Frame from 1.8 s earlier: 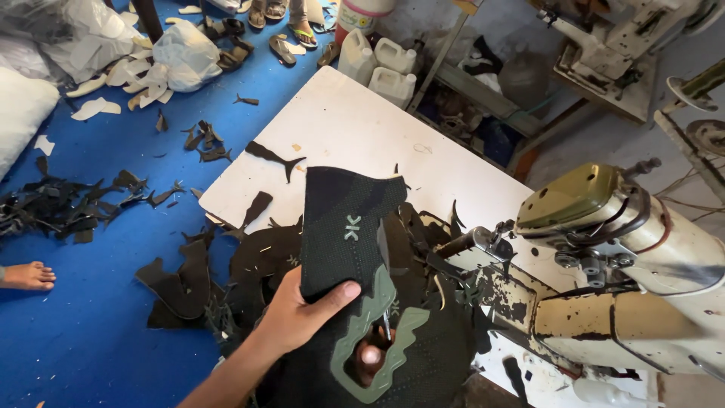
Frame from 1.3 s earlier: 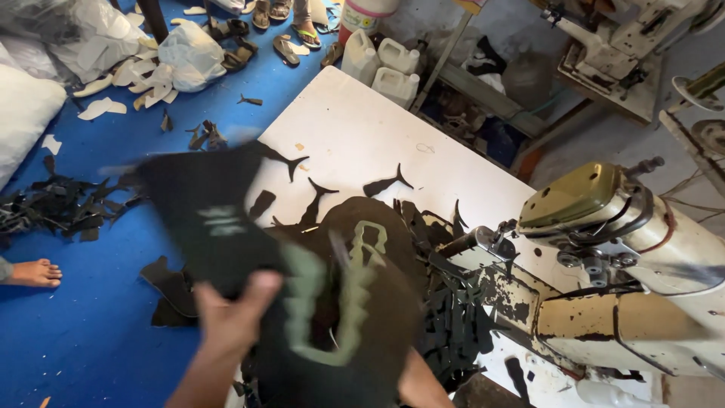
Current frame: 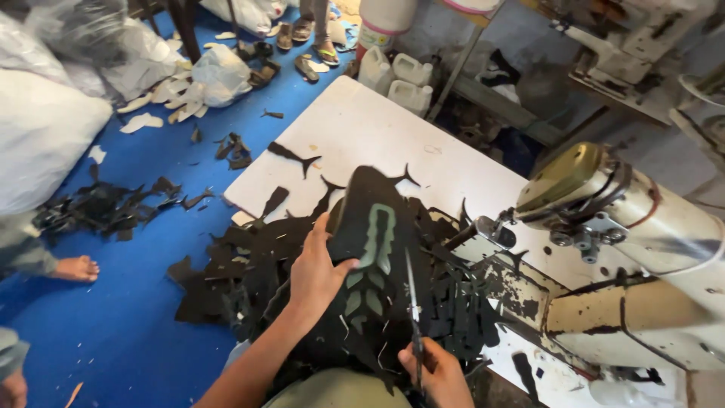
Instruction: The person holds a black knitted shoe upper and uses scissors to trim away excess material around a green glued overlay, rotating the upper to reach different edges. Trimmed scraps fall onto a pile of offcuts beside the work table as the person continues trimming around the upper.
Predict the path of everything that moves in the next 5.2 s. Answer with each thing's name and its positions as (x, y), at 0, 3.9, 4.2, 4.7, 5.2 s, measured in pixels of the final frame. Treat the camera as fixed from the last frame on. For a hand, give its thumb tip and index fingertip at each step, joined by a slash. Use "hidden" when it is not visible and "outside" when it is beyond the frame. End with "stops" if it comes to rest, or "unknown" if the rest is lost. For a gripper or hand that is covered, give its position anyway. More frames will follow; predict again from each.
metal scissors: (415, 317) hidden (383, 294) (390, 306) (380, 293)
black shoe upper with green overlay: (374, 266) (339, 180) (336, 181) (340, 195) (336, 191)
left hand: (355, 262)/(327, 216) (338, 223)/(339, 211) (342, 237)/(343, 224) (346, 251)/(346, 239) (335, 241)/(340, 238)

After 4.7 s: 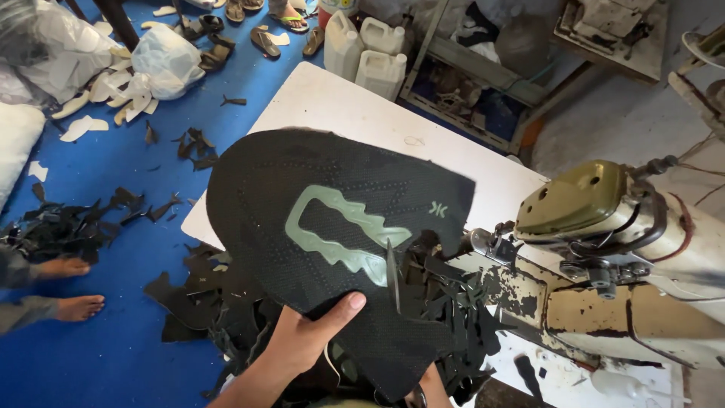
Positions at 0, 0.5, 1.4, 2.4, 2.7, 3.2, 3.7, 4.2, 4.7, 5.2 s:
metal scissors: (397, 304) (388, 303) (394, 334) (390, 331) (393, 335) (392, 330) (398, 336) (399, 336) (400, 337) (406, 338)
black shoe upper with green overlay: (342, 244) (337, 243) (365, 266) (365, 281) (379, 293) (378, 294) (377, 289) (377, 297) (379, 310) (381, 308)
left hand: (355, 298)/(352, 276) (340, 288)/(345, 280) (328, 287)/(334, 277) (339, 296)/(342, 275) (346, 308)/(352, 282) (348, 311)/(349, 269) (353, 317)/(355, 283) (348, 299)/(348, 269) (352, 311)/(354, 281) (357, 320)/(357, 284)
right hand: (410, 353)/(403, 342) (378, 381)/(380, 355) (385, 387)/(396, 391) (376, 378)/(386, 381) (386, 385)/(389, 381) (385, 382)/(393, 384) (378, 377)/(376, 372) (388, 384)/(393, 388) (395, 386)/(390, 354) (392, 386)/(386, 338)

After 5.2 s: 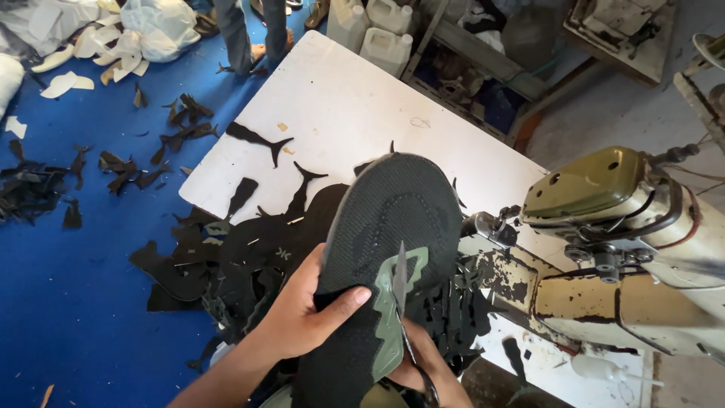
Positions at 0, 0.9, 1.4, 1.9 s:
metal scissors: (401, 315) (391, 307) (399, 304) (402, 249)
black shoe upper with green overlay: (385, 283) (376, 282) (387, 287) (396, 269)
left hand: (362, 294)/(362, 259) (353, 275)/(349, 242) (367, 279)/(365, 247) (363, 281)/(360, 242)
right hand: (386, 361)/(380, 315) (386, 355)/(381, 352) (397, 351)/(382, 304) (417, 328)/(405, 295)

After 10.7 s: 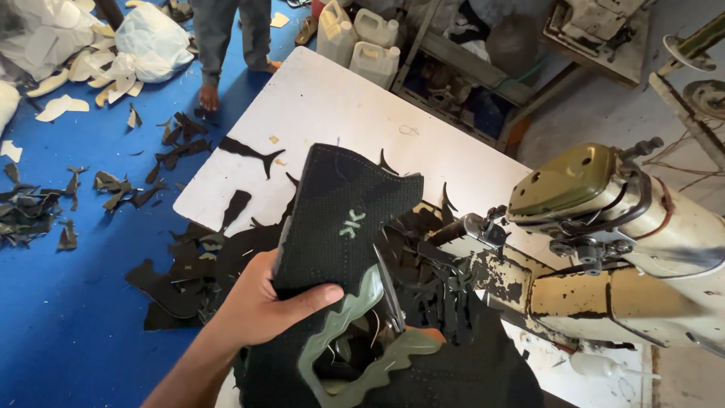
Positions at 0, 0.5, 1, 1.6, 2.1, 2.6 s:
metal scissors: hidden hidden hidden (418, 297) (405, 299) (406, 307)
black shoe upper with green overlay: (357, 312) (359, 306) (287, 299) hidden hidden hidden
black shoe upper with green overlay: hidden hidden (335, 267) (335, 267) (380, 303) (435, 322)
left hand: (334, 292)/(334, 277) (338, 302)/(341, 285) (232, 293)/(225, 269) (238, 266)/(200, 256) (339, 286)/(311, 255) (370, 316)/(333, 279)

